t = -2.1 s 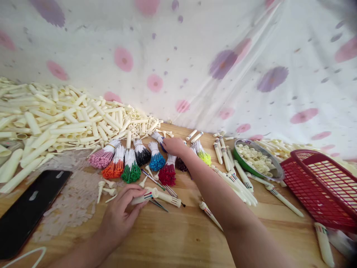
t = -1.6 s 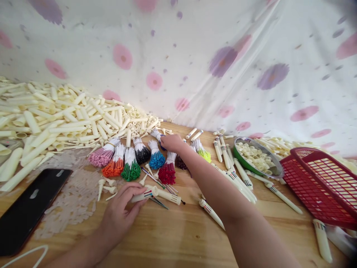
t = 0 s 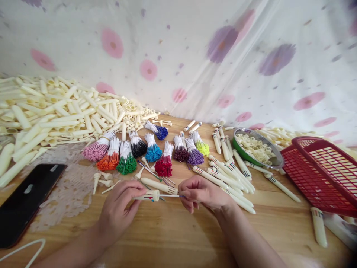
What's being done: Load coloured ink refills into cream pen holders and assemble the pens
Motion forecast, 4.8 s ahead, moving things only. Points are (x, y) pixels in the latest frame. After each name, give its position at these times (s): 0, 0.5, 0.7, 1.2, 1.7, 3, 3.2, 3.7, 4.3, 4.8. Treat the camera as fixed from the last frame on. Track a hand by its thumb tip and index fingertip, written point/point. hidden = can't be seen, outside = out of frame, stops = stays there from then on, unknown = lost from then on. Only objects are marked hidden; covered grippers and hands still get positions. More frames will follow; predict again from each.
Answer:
cream pen holder with coloured sliders: (147, 196) (149, 197) (150, 199) (152, 201) (145, 193) (140, 195) (140, 196) (141, 200) stops
teal metal tweezers: (162, 199) (162, 199) (162, 199) (162, 199) (162, 199) (165, 177) (170, 188) (163, 195) stops
left hand: (136, 193)/(146, 194) (137, 194)/(147, 196) (139, 195)/(147, 197) (142, 197)/(151, 200) (135, 192)/(142, 193) (140, 199)/(141, 195) (141, 200)/(141, 195) (143, 204)/(143, 200) stops
right hand: (182, 194)/(194, 205) (179, 195)/(188, 205) (173, 197)/(183, 207) (169, 202)/(180, 211) (168, 190)/(164, 201) (172, 183)/(169, 177) (175, 189)/(173, 185) (172, 195)/(169, 195) (171, 194)/(168, 196) (170, 195)/(169, 198)

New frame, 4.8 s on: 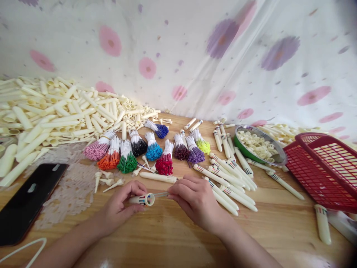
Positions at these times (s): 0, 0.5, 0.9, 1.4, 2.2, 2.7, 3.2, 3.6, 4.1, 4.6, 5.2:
cream pen holder with coloured sliders: (142, 199) (143, 199) (141, 193) (145, 188) (146, 189) (145, 188) (147, 194) (151, 197) (152, 197) (148, 192) (147, 192)
teal metal tweezers: (162, 195) (162, 196) (165, 190) (167, 193) (171, 198) (171, 198) (171, 198) (171, 198) (171, 198) hidden hidden
maroon-tipped ink refill: hidden hidden hidden hidden (185, 142) (182, 160) (174, 195) (169, 200) (166, 197) hidden hidden
left hand: (143, 204)/(143, 198) (139, 200)/(141, 197) (138, 195)/(140, 192) (138, 193)/(142, 186) (140, 193)/(144, 188) (139, 192)/(141, 187) (139, 194)/(143, 191) (141, 197)/(146, 195) (142, 196)/(147, 196) (141, 193)/(145, 191) (140, 194)/(144, 191)
right hand: (171, 193)/(169, 196) (168, 194)/(167, 198) (170, 190)/(171, 190) (171, 183)/(176, 182) (187, 150)/(185, 153) (185, 166)/(188, 176) (190, 199)/(202, 206) (183, 203)/(194, 208) (167, 195)/(178, 202) (164, 189)/(159, 193) (158, 194)/(153, 195)

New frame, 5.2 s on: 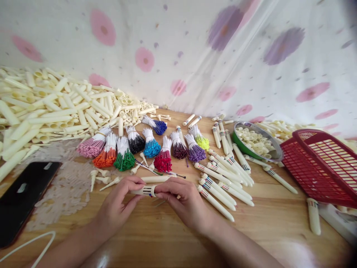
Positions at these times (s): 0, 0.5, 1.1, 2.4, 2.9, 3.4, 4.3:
teal metal tweezers: hidden hidden hidden (180, 178) (166, 185) (165, 188) (168, 182)
left hand: (137, 192)/(142, 189) (138, 193)/(144, 191) (135, 193)/(141, 197) (138, 189)/(147, 185) (141, 192)/(150, 189) (141, 194)/(151, 190) (140, 192)/(143, 188)
right hand: (157, 193)/(152, 194) (159, 193)/(153, 198) (155, 201)/(152, 200) (180, 179)/(176, 174) (173, 187)/(165, 183) (173, 190)/(167, 192) (174, 184)/(172, 183)

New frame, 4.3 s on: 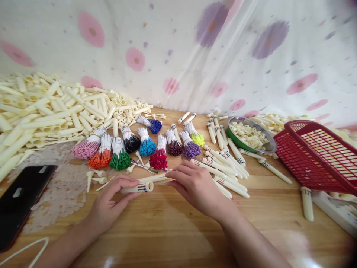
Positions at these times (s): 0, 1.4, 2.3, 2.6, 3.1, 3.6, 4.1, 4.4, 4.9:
teal metal tweezers: (163, 179) (177, 185) (177, 185) (177, 185) (177, 185) (177, 185) (177, 185) (177, 185) hidden
purple-tipped ink refill: hidden hidden (186, 150) (189, 150) (183, 147) (181, 144) (166, 192) (165, 195) (161, 194)
left hand: (135, 191)/(138, 186) (131, 191)/(138, 191) (134, 188)/(132, 185) (133, 188)/(133, 186) (133, 188)/(133, 186) (129, 186)/(131, 185) (127, 185)/(130, 187) (133, 189)/(137, 188) (136, 191)/(141, 189)
right hand: (169, 181)/(166, 179) (193, 151)/(195, 160) (195, 160)/(196, 165) (196, 158)/(195, 161) (194, 155)/(189, 154) (191, 159)/(191, 164) (187, 197)/(192, 199) (183, 200)/(187, 201) (167, 193)/(166, 197)

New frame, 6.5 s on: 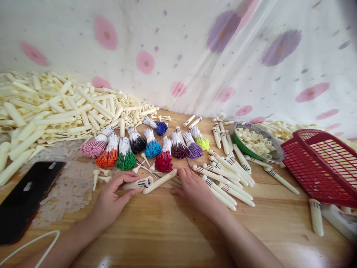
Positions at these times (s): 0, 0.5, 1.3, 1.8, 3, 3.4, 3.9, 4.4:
cream pen holder with coloured sliders: (139, 184) (141, 186) (145, 190) (145, 191) (144, 188) (140, 184) (144, 185) (144, 186)
teal metal tweezers: (175, 184) (182, 175) (164, 187) (164, 187) (165, 185) (173, 187) (182, 188) (182, 188)
cream pen barrel: (160, 182) (159, 200) (159, 200) (159, 200) (159, 200) (160, 198) (156, 195) (156, 195)
left hand: (138, 187)/(136, 183) (141, 189)/(140, 184) (142, 194)/(142, 187) (144, 194)/(143, 188) (137, 187)/(140, 186) (138, 186)/(137, 183) (141, 188)/(140, 183) (141, 189)/(139, 185)
right hand: (174, 189)/(177, 178) (184, 177)/(180, 175) (171, 188)/(165, 186) (170, 190)/(166, 188) (169, 188)/(166, 186) (175, 203)/(174, 201) (208, 138)/(210, 143) (198, 141)/(198, 142)

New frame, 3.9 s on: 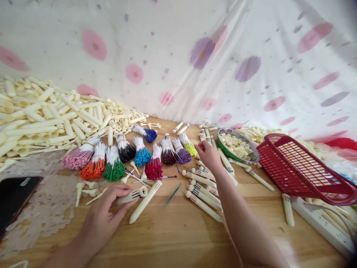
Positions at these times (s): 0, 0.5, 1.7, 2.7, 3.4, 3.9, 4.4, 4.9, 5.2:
cream pen holder with coloured sliders: (134, 195) (133, 196) (140, 204) (122, 197) (128, 196) (134, 199) (137, 202) (135, 201) (134, 199)
teal metal tweezers: (173, 194) (173, 194) (173, 194) hidden (171, 194) (177, 185) (158, 199) (158, 183) (166, 192)
yellow-tipped ink refill: hidden (189, 143) (159, 206) (118, 182) hidden hidden hidden hidden hidden
left hand: (130, 199)/(130, 194) (130, 200)/(128, 196) (130, 202)/(135, 204) (132, 203)/(129, 191) (132, 201)/(123, 198) (135, 203)/(130, 200) (137, 204)/(134, 202) (134, 202)/(131, 202) (134, 200)/(130, 200)
right hand: (195, 144)/(197, 149) (186, 148)/(186, 148) (167, 209)/(180, 214) (148, 204)/(145, 201) (173, 194)/(169, 196) (163, 189)/(166, 184) (153, 192)/(157, 200) (158, 190)/(157, 188) (172, 194)/(171, 192)

